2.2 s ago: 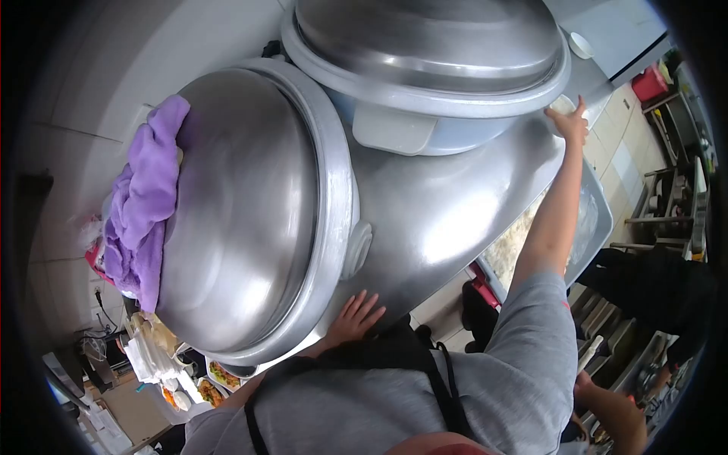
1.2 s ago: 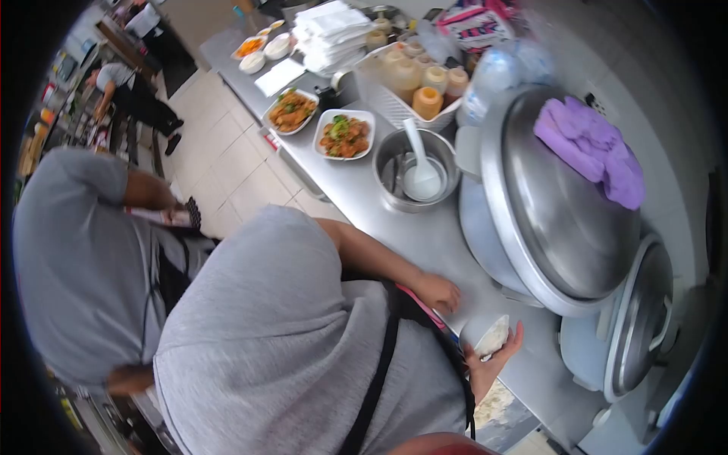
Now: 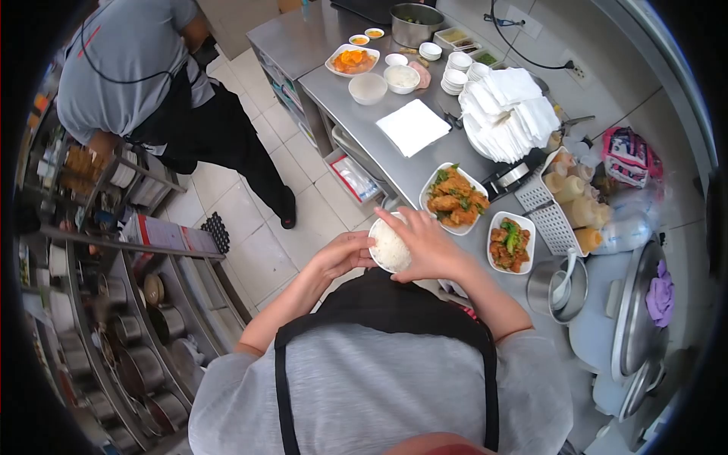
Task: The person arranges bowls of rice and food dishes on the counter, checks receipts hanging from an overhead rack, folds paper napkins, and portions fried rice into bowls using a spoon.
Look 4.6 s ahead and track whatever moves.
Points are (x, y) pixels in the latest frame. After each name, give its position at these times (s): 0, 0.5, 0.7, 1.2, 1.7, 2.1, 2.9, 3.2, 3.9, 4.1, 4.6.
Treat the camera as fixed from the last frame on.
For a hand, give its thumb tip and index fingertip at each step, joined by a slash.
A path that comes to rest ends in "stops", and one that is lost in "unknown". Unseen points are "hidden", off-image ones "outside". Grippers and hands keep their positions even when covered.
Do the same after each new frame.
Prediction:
white bowl of rice: (390, 242) (309, 95) (283, 61) (310, 39) (330, 14) stops
white bowl of rice: (367, 88) (367, 88) (367, 88) (370, 90) (368, 95) (347, 84) (326, 39) (326, 37) (336, 30) stops
white bowl of rice: (400, 78) (400, 78) (400, 78) (400, 78) (400, 78) (400, 78) (400, 78) (402, 74) (316, 52) (299, 55) (304, 33)
square dish of orange food: (351, 60) (351, 60) (351, 60) (351, 60) (352, 57) (312, 49) (294, 11) stops
left hand: (372, 237)/(384, 235) (286, 100)/(298, 104) (267, 64)/(276, 67) (301, 39)/(304, 44) (341, 50)/(354, 46) (295, 50)/(304, 44) (288, 46)/(291, 53) (314, 24)/(327, 38) (271, 39)/(278, 50) (270, 28)/(277, 39) (272, 21)/(276, 25)
right hand: (400, 272)/(382, 206) (352, 118)/(359, 75) (361, 118)/(371, 90) (352, 84)/(384, 67) (350, 86)/(380, 62) (330, 75)/(355, 51) (374, 43)/(403, 31) (380, 74)/(421, 63) (305, 57)/(322, 31) (291, 61)/(298, 36) (302, 35)/(299, 11)

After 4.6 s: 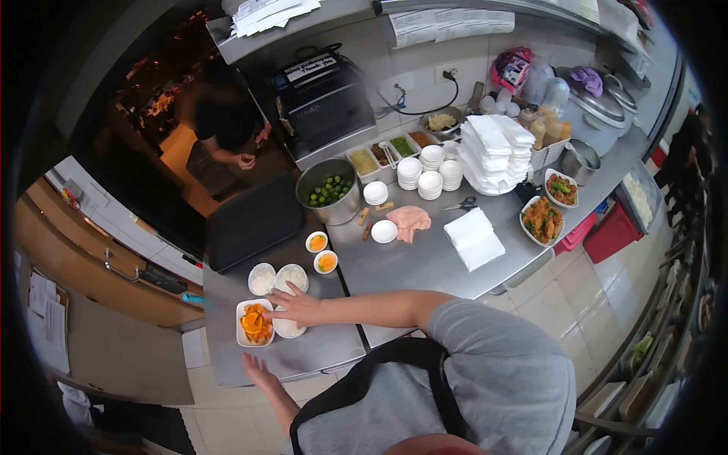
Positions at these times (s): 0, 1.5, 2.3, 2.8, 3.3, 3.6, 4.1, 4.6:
white bowl of rice: (289, 322) (317, 308) stops
left hand: (242, 353)/(244, 351) (440, 40)/(440, 36) (445, 48)/(449, 46) (412, 55)/(404, 52) (490, 174)/(489, 173) (521, 208)/(510, 210) (515, 204)/(510, 206) (526, 221)/(525, 218)
right hand: (302, 325)/(265, 314) (487, 11)/outside (489, 14)/outside (484, 12)/outside (593, 102)/(583, 73) (570, 211)/(567, 210) (560, 192)/(552, 193) (568, 218)/(564, 218)

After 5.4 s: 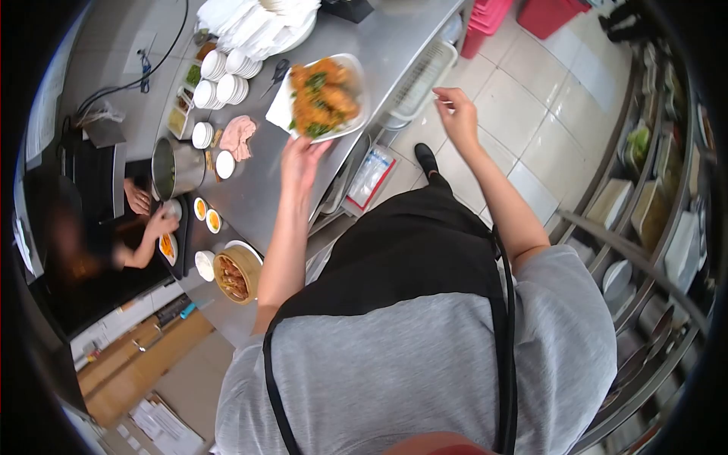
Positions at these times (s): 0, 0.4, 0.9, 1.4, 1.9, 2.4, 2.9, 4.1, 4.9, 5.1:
square dish of fried chicken: (326, 98) (275, 187) (268, 193) (267, 194) (271, 193) (269, 196) (268, 200) (272, 195) stops
light wooden clothespin: hidden hidden hidden hidden (439, 43) (356, 80) (246, 157) (256, 158) stops
left hand: (309, 134)/(309, 119) (280, 222)/(279, 207) (283, 220)/(282, 209) (283, 221)/(285, 212) (283, 221)/(282, 212) (278, 226)/(280, 216) (275, 227)/(270, 216) (244, 312)/(249, 308) (273, 332)/(278, 328) (278, 331)/(283, 327)
right hand: (433, 97)/(440, 79) (448, 114)/(449, 114) (409, 78)/(405, 76) (427, 48)/(414, 48) (443, 41)/(441, 44) (358, 66)/(363, 64) (238, 148)/(241, 142) outside outside outside

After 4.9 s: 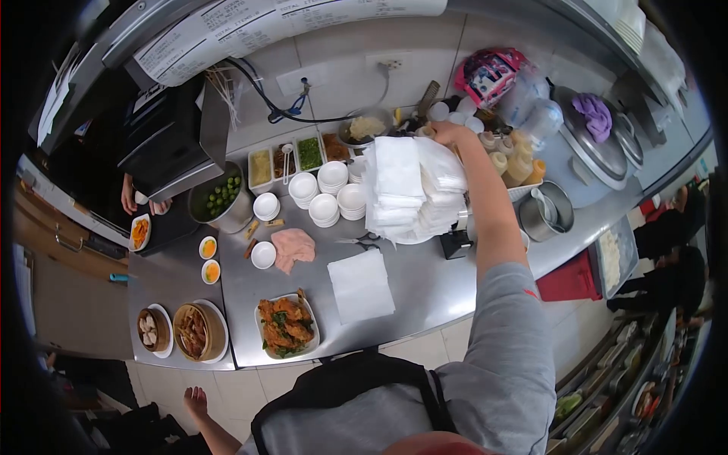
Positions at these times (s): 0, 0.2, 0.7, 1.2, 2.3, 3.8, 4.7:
squeeze bottle of brown sauce: (428, 133) (432, 128) (453, 138) (150, 292) (172, 259) (292, 204) (292, 204)
dumpling steamer on white plate: (155, 330) (155, 330) (155, 330) (156, 330) (160, 328) (148, 231) (154, 218)
left hand: (185, 384)/(189, 382) (189, 386)/(194, 384) (179, 377)/(183, 374) (151, 353)/(153, 352) (155, 350)/(157, 349) (139, 250)/(137, 247) (134, 246)/(138, 239)
right hand: (432, 145)/(426, 123) (432, 142)/(431, 119) (446, 117)/(462, 94) (134, 313)/(126, 288) (150, 269)/(157, 236) (424, 328)/(440, 320) (317, 337)/(322, 327)

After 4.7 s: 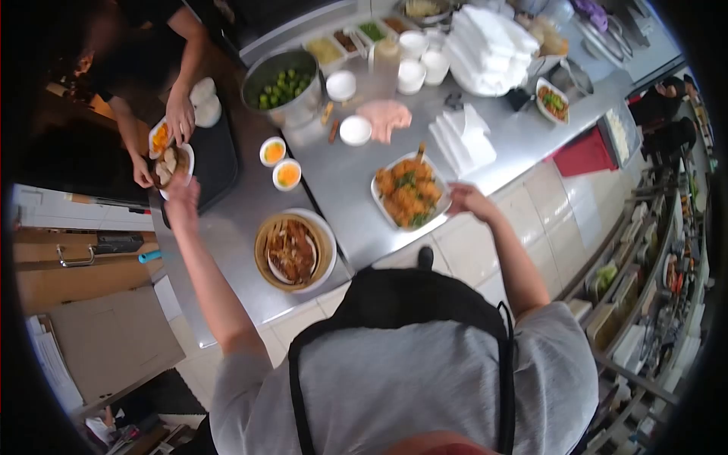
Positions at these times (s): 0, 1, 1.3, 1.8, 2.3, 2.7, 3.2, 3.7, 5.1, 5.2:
square dish of fried chicken: (411, 191) (302, 188) (205, 238) (208, 274) (169, 209) stops
light wooden clothespin: (421, 151) (297, 133) (235, 197) (185, 263) hidden hidden hidden hidden hidden hidden
left hand: (178, 177)/(180, 170) (316, 234)/(307, 213) (229, 270)/(219, 258) (224, 286)/(219, 281) (237, 285)/(242, 278) (277, 282)/(281, 283) (275, 277)/(278, 278) (278, 278)/(277, 274) (280, 300)/(285, 301) (275, 301)/(281, 302)
right hand: (449, 192)/(443, 185) (458, 138)/(471, 115) (453, 149)/(466, 127) (454, 149)/(468, 127) (456, 149)/(468, 127) (456, 149)/(469, 127) (456, 149)/(469, 128) (455, 150)/(468, 127) (551, 135)/(544, 132) (557, 131)/(552, 128)

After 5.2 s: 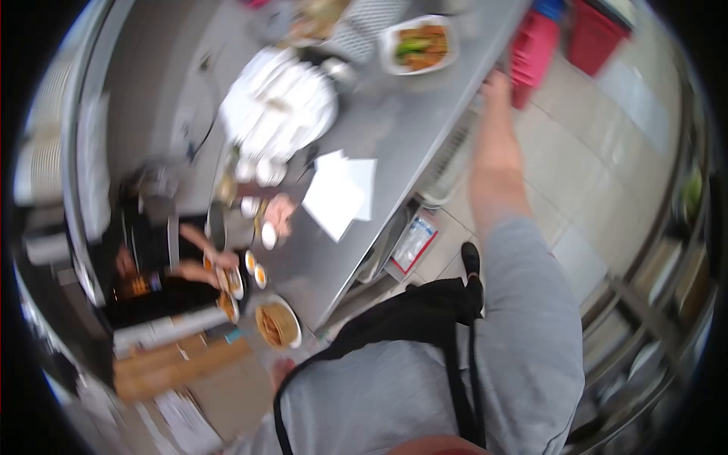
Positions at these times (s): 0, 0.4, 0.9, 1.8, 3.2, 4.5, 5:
chicken feet steamer on white plate: (278, 323) (278, 323) (277, 323) (266, 333) (227, 328) stops
thin pile of white paper napkins: (339, 193) (339, 193) (339, 193) (339, 193) (341, 171) (316, 197) (316, 197)
pink cloth: (280, 213) (280, 213) (280, 213) (280, 213) (280, 213) (305, 309) (309, 318)
small white sauce dish: (268, 235) (268, 235) (268, 235) (268, 235) (268, 235) (244, 246) (241, 255)
dark wooden clothespin: hidden hidden (262, 288) (242, 330) hidden hidden hidden
left hand: (276, 355)/(281, 354) (288, 355)/(291, 355) (286, 341)/(289, 339) (281, 343)/(282, 341) (302, 266)/(305, 262) (244, 251)/(244, 250) (239, 261)/(240, 259)
right hand: (491, 56)/(488, 54) (542, 65)/(535, 65) (255, 280)/(258, 275) (234, 323)/(230, 312) (330, 164)/(326, 156) (297, 308)/(295, 307) (302, 316)/(302, 315)

